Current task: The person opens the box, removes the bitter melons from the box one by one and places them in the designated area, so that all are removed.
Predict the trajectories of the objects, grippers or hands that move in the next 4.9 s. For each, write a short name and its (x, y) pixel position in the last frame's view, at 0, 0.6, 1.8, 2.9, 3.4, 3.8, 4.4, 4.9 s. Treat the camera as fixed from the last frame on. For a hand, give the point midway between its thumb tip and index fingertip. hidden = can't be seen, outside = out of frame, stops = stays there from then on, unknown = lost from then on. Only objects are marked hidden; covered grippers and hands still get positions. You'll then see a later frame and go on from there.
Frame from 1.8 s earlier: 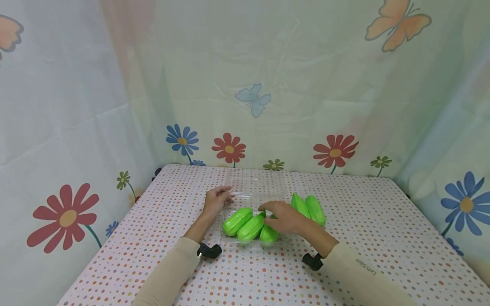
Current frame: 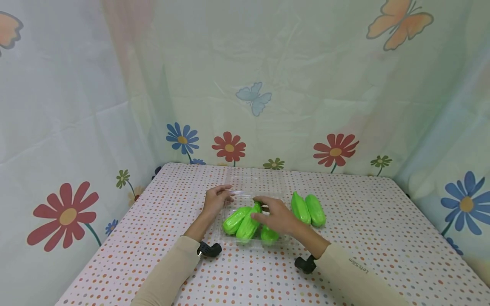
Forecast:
green bitter melon: (249, 224) (248, 222) (246, 221) (256, 212) (263, 206) (272, 200) (281, 197) (290, 195)
right hand: (262, 206) (260, 203) (252, 208) (261, 194) (269, 187) (278, 181) (288, 178) (298, 177)

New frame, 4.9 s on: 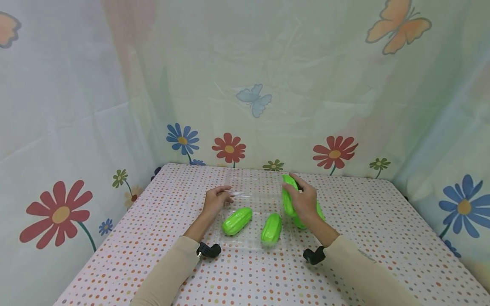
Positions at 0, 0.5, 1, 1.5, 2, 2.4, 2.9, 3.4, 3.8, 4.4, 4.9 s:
green bitter melon: (290, 196) (295, 196) (300, 195) (308, 194) (313, 195) (319, 194) (323, 197) (325, 201) (328, 207) (327, 211) (326, 212)
right hand: (298, 178) (304, 178) (309, 178) (318, 176) (323, 176) (330, 175) (333, 180) (333, 184) (332, 189) (331, 195) (331, 196)

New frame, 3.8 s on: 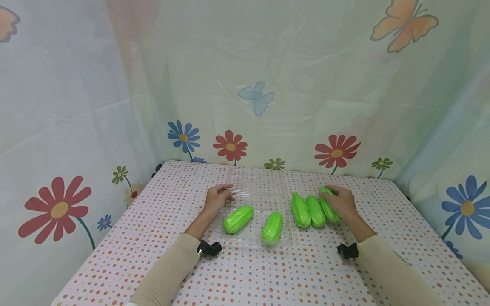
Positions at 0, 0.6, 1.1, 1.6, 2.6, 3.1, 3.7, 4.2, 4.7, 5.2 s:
right hand: (334, 188) (332, 194) (332, 195) (333, 194) (313, 182) (302, 185) (293, 192) (283, 201) (277, 206) (274, 212)

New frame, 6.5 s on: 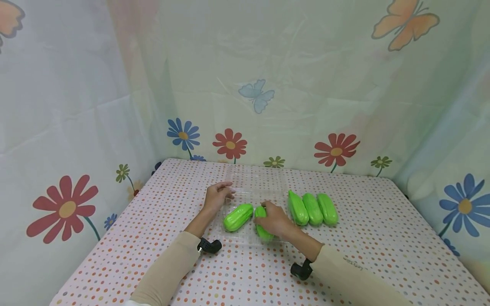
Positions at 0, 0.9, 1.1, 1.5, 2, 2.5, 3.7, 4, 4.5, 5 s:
green bitter melon: (263, 224) (266, 217) (266, 215) (267, 212) (270, 207) (278, 201) (299, 197) (307, 196) (319, 195) (328, 194)
right hand: (269, 212) (274, 202) (275, 200) (275, 197) (279, 194) (288, 188) (311, 185) (318, 185) (330, 183) (338, 183)

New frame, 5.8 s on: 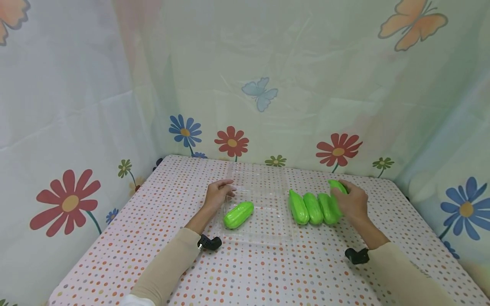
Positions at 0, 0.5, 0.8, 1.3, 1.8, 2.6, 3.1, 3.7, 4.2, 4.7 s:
green bitter melon: (338, 196) (344, 199) (343, 202) (342, 206) stops
right hand: (350, 184) (355, 186) (353, 188) (351, 193) (350, 195) (349, 194) (350, 193) (346, 185) (326, 181) (305, 181)

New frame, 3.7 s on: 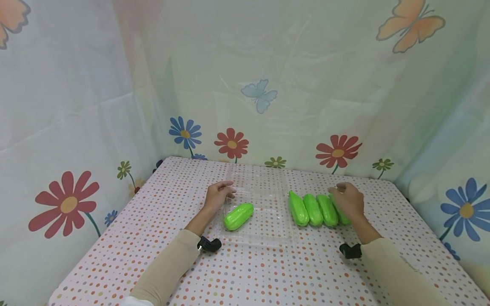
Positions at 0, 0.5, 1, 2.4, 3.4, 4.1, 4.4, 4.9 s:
right hand: (346, 187) (326, 182) (305, 183) (261, 202) (249, 210) (244, 214) stops

